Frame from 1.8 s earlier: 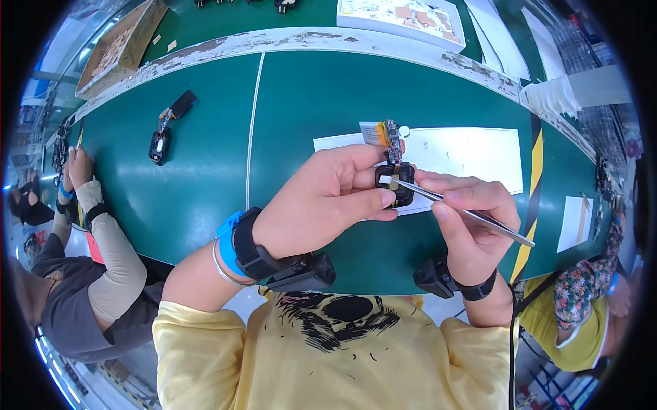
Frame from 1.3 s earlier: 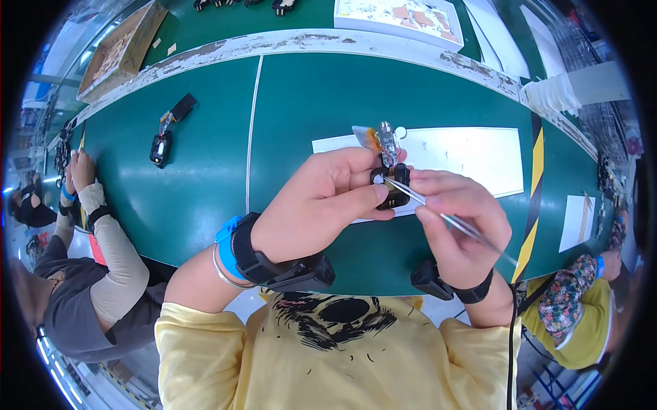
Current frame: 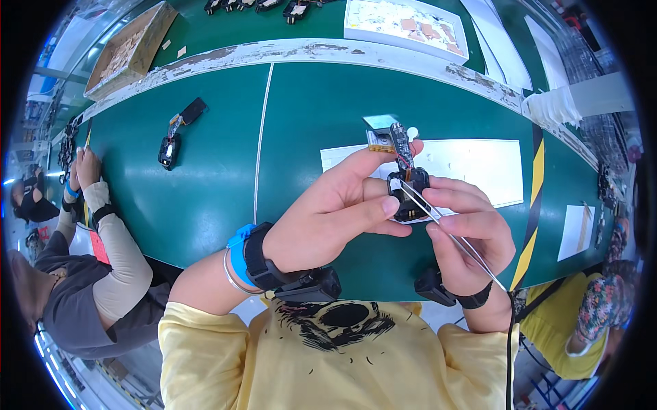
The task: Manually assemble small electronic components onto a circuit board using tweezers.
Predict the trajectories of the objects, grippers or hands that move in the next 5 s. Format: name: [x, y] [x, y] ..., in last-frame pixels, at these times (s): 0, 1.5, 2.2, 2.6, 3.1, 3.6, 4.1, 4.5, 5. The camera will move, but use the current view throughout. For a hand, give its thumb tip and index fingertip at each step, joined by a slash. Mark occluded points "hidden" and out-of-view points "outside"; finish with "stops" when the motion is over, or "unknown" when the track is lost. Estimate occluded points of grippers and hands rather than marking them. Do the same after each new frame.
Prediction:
metal tweezers: [454, 236] [460, 253] [467, 240] [428, 260] [430, 237] [403, 202] [495, 171] [540, 155] [514, 158]
black smartwatch case with circuit board: [408, 187] [392, 206] [405, 206] [409, 198] [411, 193] [395, 181] [397, 177] [214, 104] [175, 134]
left hand: [393, 198]/[408, 144] [404, 213]/[404, 216] [395, 214]/[413, 186] [397, 221]/[419, 187] [392, 216]/[411, 188] [378, 192]/[406, 172] [387, 194]/[399, 175] [205, 108]/[208, 101] [160, 138]/[145, 119]
right hand: [428, 225]/[441, 224] [423, 210]/[427, 202] [419, 212]/[420, 204] [422, 208]/[422, 204] [426, 203]/[433, 206] [408, 212]/[407, 216] [398, 206]/[386, 227] [526, 158]/[532, 154] [493, 179]/[517, 162]

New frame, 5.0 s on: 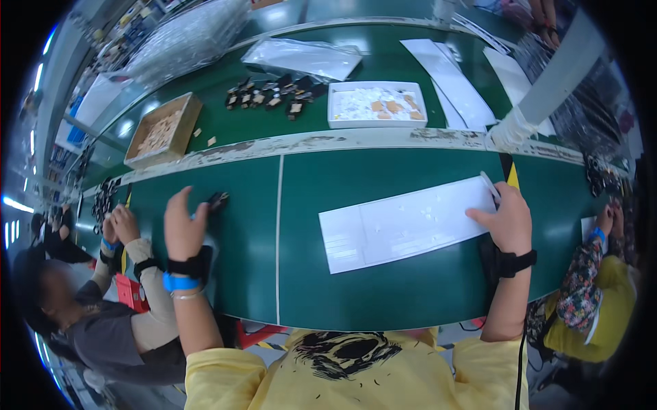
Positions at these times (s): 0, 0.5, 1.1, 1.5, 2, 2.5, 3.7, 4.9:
metal tweezers: [492, 190] [497, 188] [498, 189] [497, 188] [496, 183] [476, 110] [460, 82] [452, 136]
black smartwatch case with circuit board: [214, 203] [218, 205] [197, 198] [181, 206] stops
white sticker backing sheet: [411, 223] [411, 223] [411, 223] [411, 223] [414, 214] [389, 132] [375, 69] [385, 153]
left hand: [201, 204]/[188, 188] [214, 203]/[208, 191] [188, 217]/[201, 202] [257, 229]/[253, 209] [333, 235]/[326, 200] [305, 142]/[303, 121] [304, 100]/[300, 91] [38, 311]/[44, 278]
right hand: [476, 213]/[496, 192] [483, 207]/[500, 188] [485, 213]/[503, 190] [480, 213]/[500, 186] [478, 205]/[491, 183] [464, 132]/[466, 115] [453, 97]/[456, 64] [454, 164]/[457, 130]

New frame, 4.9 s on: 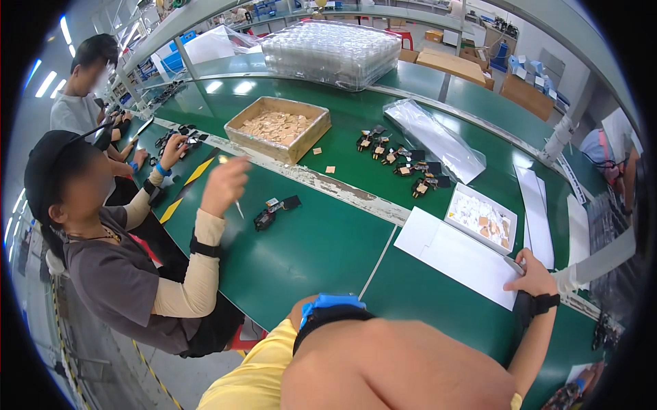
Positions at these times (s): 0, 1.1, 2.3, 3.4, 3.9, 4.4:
metal tweezers: [516, 268] [517, 268] [502, 261] [502, 259] stops
right hand: [507, 290]/[522, 264] [507, 290]/[522, 265] [494, 285]/[507, 261] [492, 283]/[506, 258] stops

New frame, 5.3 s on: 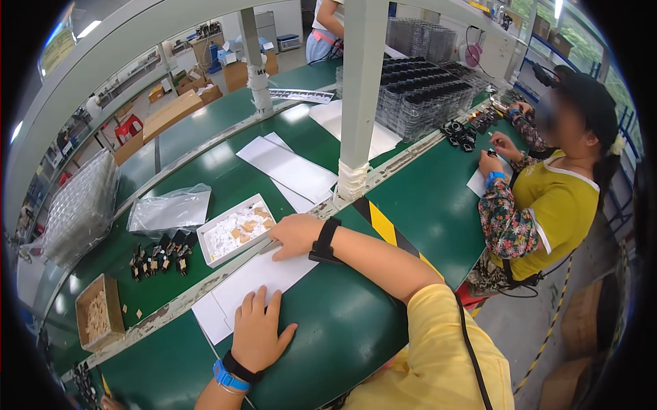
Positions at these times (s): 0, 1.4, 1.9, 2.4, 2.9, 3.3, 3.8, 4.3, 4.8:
metal tweezers: [271, 246] [280, 239] [389, 186] [442, 176] [448, 162] [437, 176] [274, 316] [302, 285] [296, 290]
white sticker backing sheet: [255, 284] [256, 282] [266, 277] [290, 282] [285, 296] [280, 300] [271, 306] stops
black smartwatch case with circuit board: hidden [430, 190] [430, 190] [438, 169] [438, 170] [428, 184] [261, 321] [229, 319] [237, 316]
left hand: [291, 326]/[277, 293] [245, 279]/[259, 278] [223, 286]/[228, 284] [275, 316]/[267, 298] [282, 333]/[271, 314] [285, 336]/[278, 318] [275, 319]/[282, 303] [236, 307]/[243, 302] [246, 312]/[252, 308]
right hand: [279, 259]/[284, 244] [282, 248]/[293, 234] [383, 200]/[397, 197] [433, 184]/[446, 172] [442, 175]/[448, 167] [434, 190]/[442, 184] [278, 326]/[263, 298] [297, 277]/[295, 292] [287, 298]/[287, 295]

